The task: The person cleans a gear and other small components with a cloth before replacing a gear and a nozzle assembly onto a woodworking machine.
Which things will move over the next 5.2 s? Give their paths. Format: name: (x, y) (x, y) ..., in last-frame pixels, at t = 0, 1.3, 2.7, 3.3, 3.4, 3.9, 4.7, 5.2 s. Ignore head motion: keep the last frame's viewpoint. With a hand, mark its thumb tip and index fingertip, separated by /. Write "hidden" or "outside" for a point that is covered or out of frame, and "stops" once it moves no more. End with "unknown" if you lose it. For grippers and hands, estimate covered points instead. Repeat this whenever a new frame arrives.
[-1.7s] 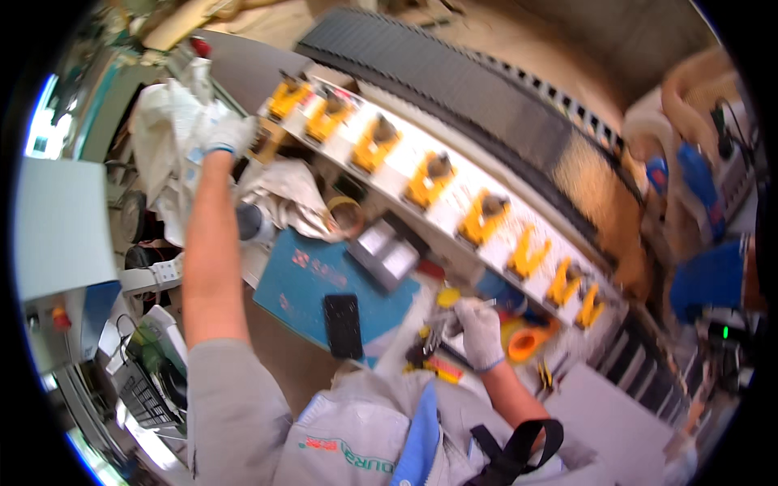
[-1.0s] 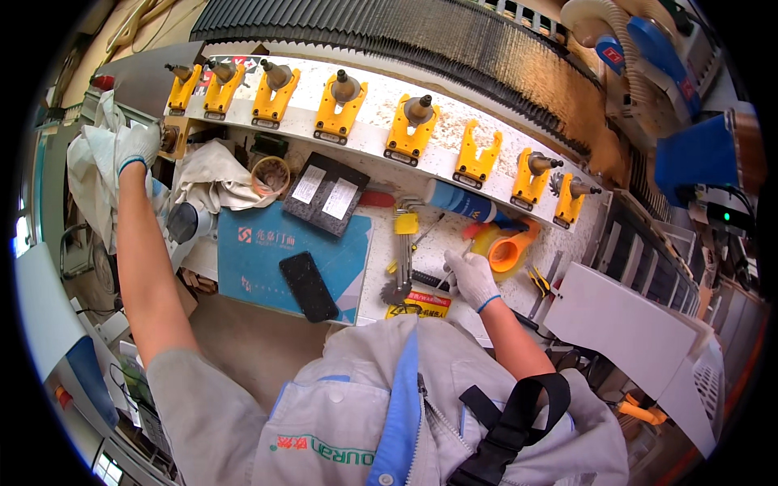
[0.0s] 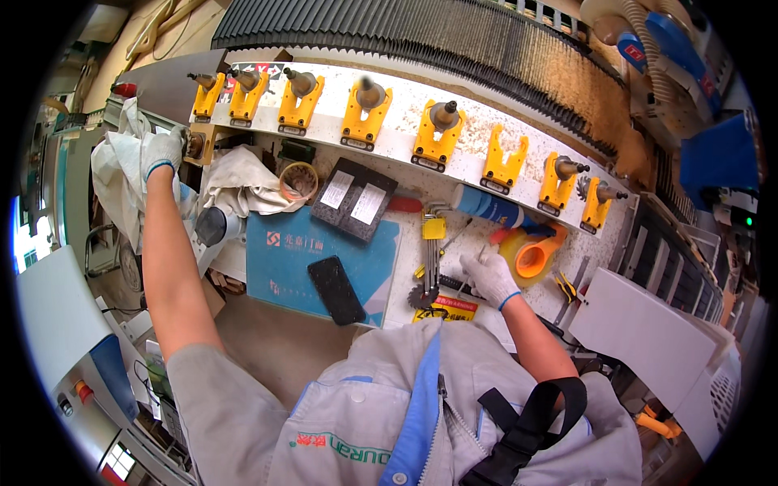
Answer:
silver toothed gear cutter: hidden hidden hidden (318, 230) (285, 246) (284, 269) stops
dark toothed gear cutter: (421, 298) (421, 298) (421, 298) (421, 298) (420, 295) (380, 297) (180, 159) (187, 142)
left hand: (176, 135)/(167, 147) (178, 131)/(167, 148) (195, 130)/(170, 141) (336, 226)/(294, 205) (307, 241)/(268, 227) (383, 294)/(375, 272) (179, 160)/(181, 155) (186, 146)/(193, 141)
right hand: (463, 259)/(468, 277) (464, 256)/(469, 274) (478, 270)/(484, 284) (437, 302)/(446, 284) (427, 303)/(431, 280) (428, 294)/(436, 286) (452, 274)/(451, 279) (440, 268)/(440, 275)

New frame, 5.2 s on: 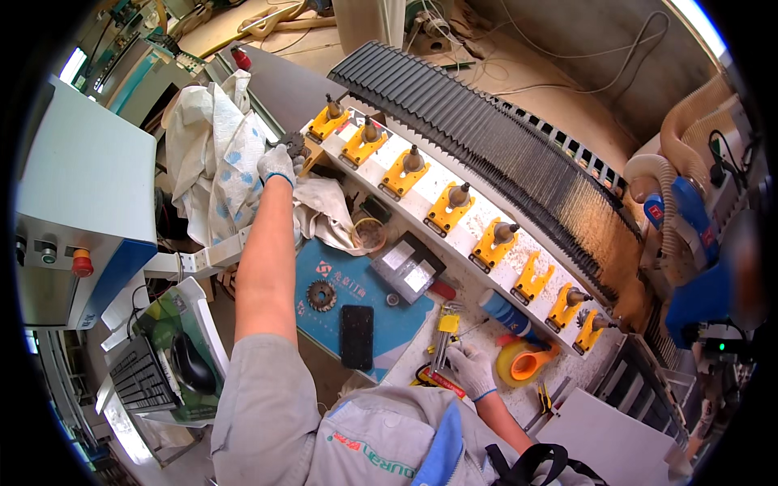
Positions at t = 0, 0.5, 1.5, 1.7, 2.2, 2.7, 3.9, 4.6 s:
small round metal washer cap: (393, 299) (393, 299) (442, 359) (443, 392) (424, 407) (432, 396) hidden (406, 481)
silver L-shaped hex key: hidden hidden (467, 350) (476, 395) (468, 388) (482, 394) (467, 392) (467, 392)
yellow-handled pliers: (545, 400) (545, 400) (545, 400) (545, 400) (545, 400) (545, 400) (543, 380) outside
left hand: (283, 146)/(290, 146) (290, 164)/(293, 171) (438, 371)/(443, 343) (436, 400)/(447, 373) (408, 402)/(434, 397) (408, 396)/(425, 387) (384, 385)/(393, 381) (395, 481)/(407, 473)
right hand: (449, 351)/(447, 357) (451, 352)/(447, 356) (460, 358)/(457, 354) (459, 397)/(456, 384) (459, 395)/(462, 381) (445, 393)/(443, 380) (540, 383)/(551, 378) outside/(426, 485)

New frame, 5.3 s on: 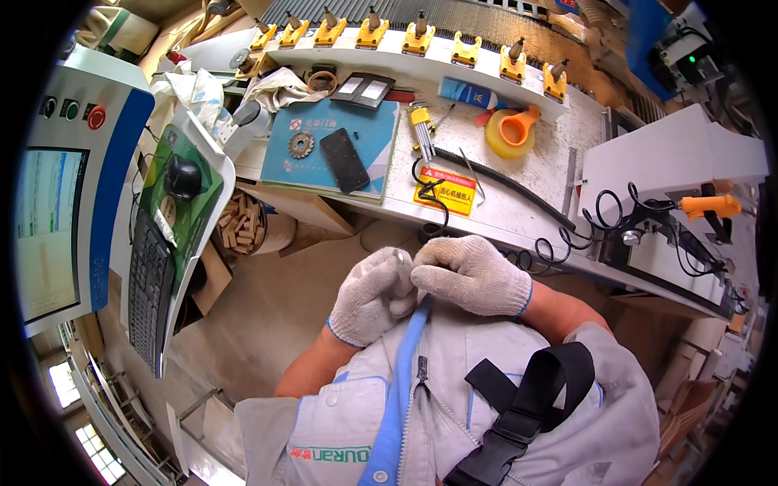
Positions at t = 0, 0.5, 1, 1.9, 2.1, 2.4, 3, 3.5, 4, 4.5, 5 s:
small round metal washer cap: (402, 258) (415, 276) (421, 279) (408, 274) (410, 272) (405, 269) (457, 239) (462, 248) stops
yellow-handled pliers: hidden hidden hidden hidden hidden hidden (499, 230) (514, 238) (526, 244) (536, 249) hidden
left hand: (387, 260)/(407, 274) (406, 274)/(417, 282) (414, 282)/(422, 290) (396, 269)/(412, 281) (396, 269)/(413, 279) (398, 269)/(412, 275) (455, 240)/(460, 242) (463, 247)/(463, 254) stops
right hand: (420, 277)/(419, 280) (430, 296)/(427, 292) (435, 301)/(438, 296) (436, 291)/(433, 289) (433, 288)/(429, 287) (435, 284)/(429, 284) (496, 251)/(492, 248) (486, 256)/(488, 247) (484, 259)/(482, 245) (488, 257)/(486, 246) (481, 255)/(484, 252)

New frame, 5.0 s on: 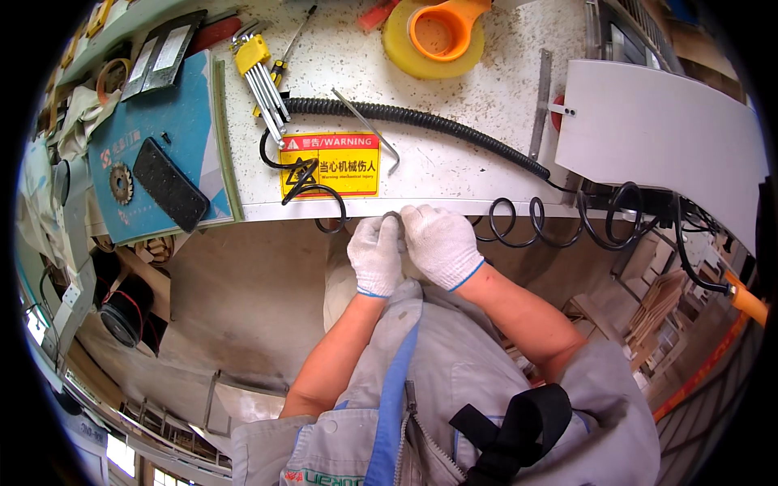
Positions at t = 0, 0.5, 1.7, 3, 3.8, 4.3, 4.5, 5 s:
small round metal washer cap: (391, 216) (393, 213) (399, 216) (401, 217) (406, 217) (404, 215) (401, 214) (347, 340)
left hand: (390, 217)/(395, 223) (392, 214)/(395, 221) (397, 217)/(400, 222) (399, 218)/(401, 222) (402, 219)/(405, 222) (400, 218)/(402, 220) (398, 217)/(399, 218) (348, 338)/(340, 337)
right hand: (411, 232)/(414, 224) (416, 227)/(417, 219) (421, 225)/(419, 214) (423, 225)/(422, 214) (421, 219)/(426, 213) (421, 217)/(425, 212) (418, 220)/(423, 213) (376, 358)/(373, 340)

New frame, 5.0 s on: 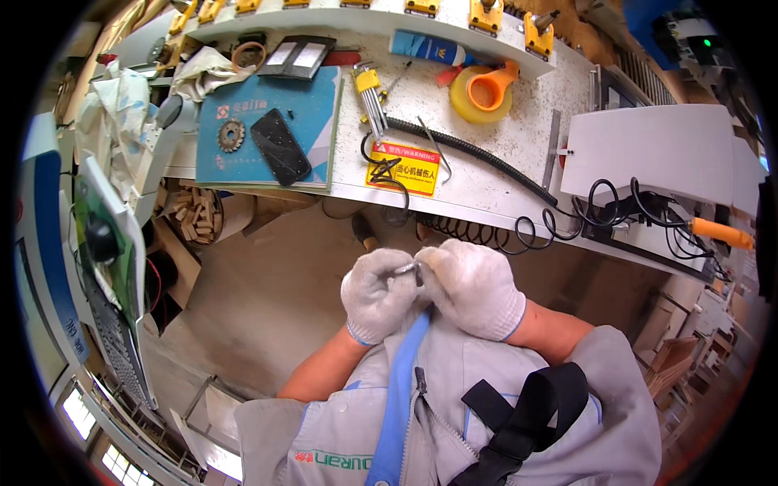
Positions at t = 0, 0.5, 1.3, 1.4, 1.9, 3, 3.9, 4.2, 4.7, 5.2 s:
small round metal washer cap: (406, 269) (383, 295) (363, 295) (365, 295) (387, 300) (371, 293) (380, 326) (364, 303) (366, 303) (369, 318)
yellow-handled pliers: (419, 275) hidden hidden hidden (409, 298) (390, 295) (396, 254) (393, 254) (389, 253) (384, 252)
left hand: (406, 270)/(403, 261) (383, 297)/(379, 292) (365, 300)/(355, 300) (369, 300)/(358, 300) (384, 312)/(384, 303) (370, 298)/(364, 296) (385, 326)/(377, 331) (365, 306)/(357, 307) (368, 304)/(364, 307) (371, 319)/(364, 322)
right hand: (427, 279)/(428, 263) (412, 306)/(409, 292) (392, 292)/(382, 277) (393, 298)/(383, 280) (402, 310)/(405, 297) (403, 306)/(402, 292) (411, 265)/(418, 261) (399, 309)/(394, 298) (395, 311)/(401, 298) (396, 269)/(403, 260)

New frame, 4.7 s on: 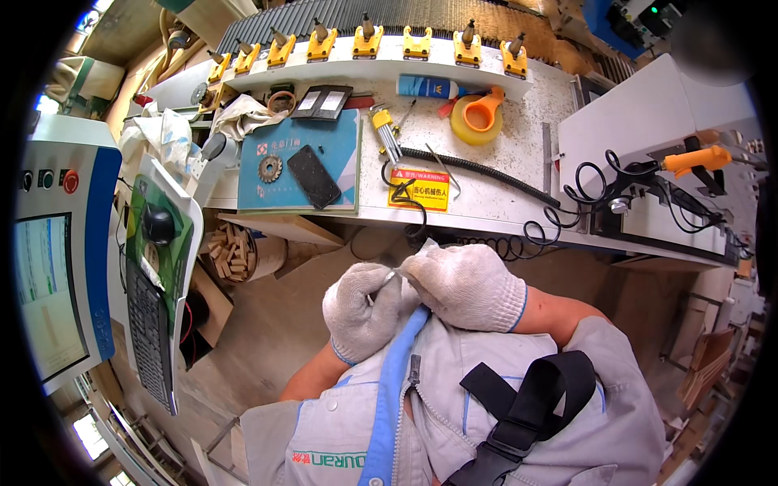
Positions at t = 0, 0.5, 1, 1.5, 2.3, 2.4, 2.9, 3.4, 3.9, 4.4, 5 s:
small round metal washer cap: (390, 276) (393, 281) (383, 270) (396, 279) (377, 273) (377, 273) (378, 270) (379, 271) (403, 291) (386, 273) (383, 264)
left hand: (393, 278)/(389, 279) (395, 284)/(389, 284) (387, 275)/(380, 272) (396, 298)/(393, 292) (382, 277)/(377, 276) (383, 276)/(377, 275) (381, 274)/(378, 272) (381, 277)/(380, 274) (411, 298)/(404, 297) (385, 278)/(386, 275) (383, 269)/(392, 265)
right hand: (417, 286)/(422, 276) (416, 259)/(422, 252) (421, 282)/(410, 271) (424, 275)/(421, 267) (413, 288)/(400, 267) (411, 288)/(403, 268) (411, 286)/(404, 268) (413, 288)/(403, 269) (413, 263)/(407, 244) (416, 290)/(401, 268) (423, 289)/(409, 268)

